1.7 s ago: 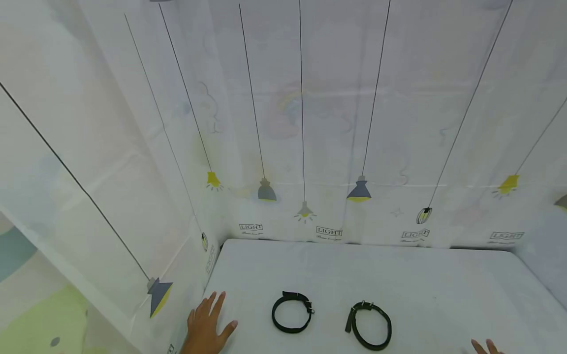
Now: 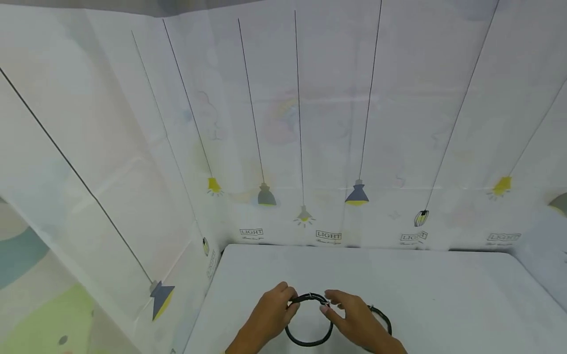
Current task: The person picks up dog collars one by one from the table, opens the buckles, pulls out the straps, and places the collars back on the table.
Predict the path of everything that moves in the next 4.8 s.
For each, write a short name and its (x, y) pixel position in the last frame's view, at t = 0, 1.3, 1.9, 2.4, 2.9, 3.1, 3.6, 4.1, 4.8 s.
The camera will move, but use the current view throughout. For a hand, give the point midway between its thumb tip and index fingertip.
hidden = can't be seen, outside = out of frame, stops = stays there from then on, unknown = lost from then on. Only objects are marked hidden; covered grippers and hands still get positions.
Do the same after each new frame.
left hand: (304, 300) (310, 288) (316, 295) (318, 293) (315, 299) (316, 299) (317, 297) (321, 302) (320, 303)

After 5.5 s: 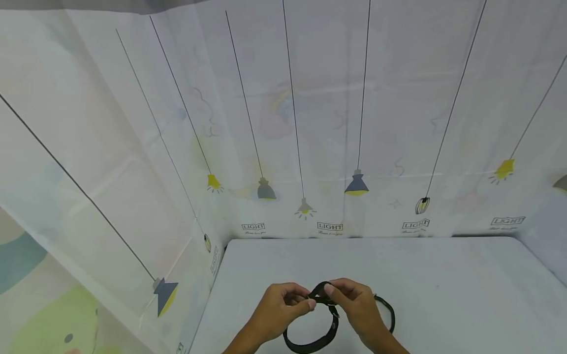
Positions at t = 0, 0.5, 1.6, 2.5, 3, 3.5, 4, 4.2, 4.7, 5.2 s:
black dog collar: (311, 319) (314, 317) (309, 309) (308, 313) (307, 314) (310, 318) (308, 317) (308, 317) (308, 319) (303, 308)
left hand: (321, 297) (322, 296) (323, 283) (326, 295) (324, 296) (323, 306) (321, 306) (321, 306) (320, 313) (319, 297)
right hand: (331, 283) (334, 282) (329, 291) (326, 293) (325, 293) (322, 300) (322, 300) (321, 301) (319, 308) (320, 298)

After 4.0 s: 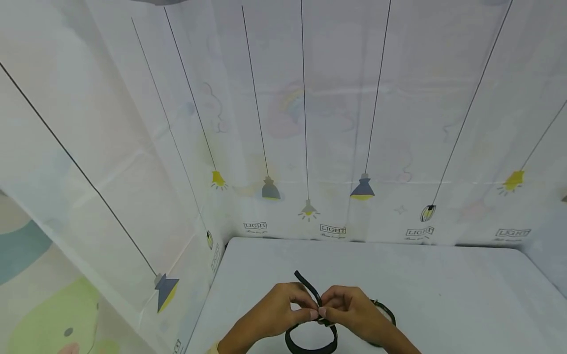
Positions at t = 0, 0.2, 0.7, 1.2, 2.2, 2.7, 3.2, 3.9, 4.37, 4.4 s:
black dog collar: (312, 321) (312, 321) (312, 323) (307, 312) (314, 302) (315, 308) (314, 312) (317, 303) stops
left hand: (326, 310) (326, 311) (324, 318) (324, 301) (325, 295) (327, 293) (325, 290) (327, 281) stops
right hand: (326, 304) (325, 305) (323, 312) (325, 302) (327, 296) (328, 295) (331, 297) (332, 289) stops

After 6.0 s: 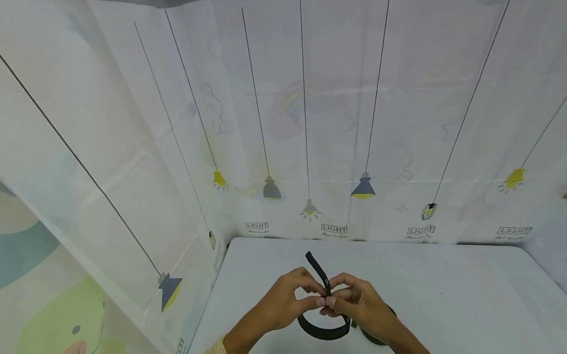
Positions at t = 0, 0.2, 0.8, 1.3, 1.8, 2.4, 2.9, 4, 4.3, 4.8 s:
left hand: (333, 296) (332, 297) (332, 304) (331, 306) (330, 311) (327, 310) (325, 294) (323, 284) (325, 278) (328, 280)
right hand: (335, 293) (334, 294) (332, 299) (333, 300) (333, 301) (332, 304) (330, 298) (328, 290) (335, 284) (338, 281)

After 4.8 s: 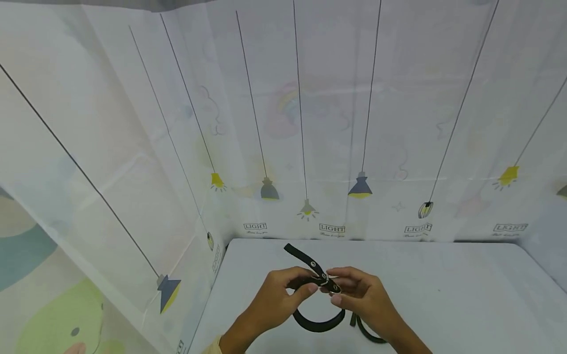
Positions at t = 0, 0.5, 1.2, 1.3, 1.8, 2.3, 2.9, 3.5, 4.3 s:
black dog collar: (318, 297) (314, 290) (315, 290) (315, 291) (320, 287) (327, 292) (339, 271) (341, 273) (341, 279)
left hand: (325, 280) (319, 272) (312, 266) (313, 266) (303, 263) (294, 258) (287, 254) (291, 263) (292, 268)
right hand: (335, 280) (335, 286) (337, 283) (337, 284) (351, 282) (371, 265) (391, 254) (403, 260) (418, 269)

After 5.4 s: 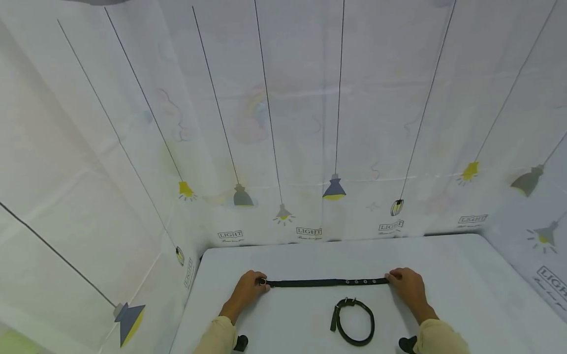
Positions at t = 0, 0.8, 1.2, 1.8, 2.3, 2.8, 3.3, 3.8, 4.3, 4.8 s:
dark green dog collar: (353, 322) (353, 322) (353, 322) (351, 323) (334, 319) (317, 320) (310, 321) stops
left hand: (276, 280) (262, 292) (278, 333) (292, 352) (306, 314) (315, 296) (312, 299) (311, 302) stops
right hand: (395, 275) (392, 294) (374, 307) (368, 308) (356, 302) (340, 302) (332, 303) (330, 309) stops

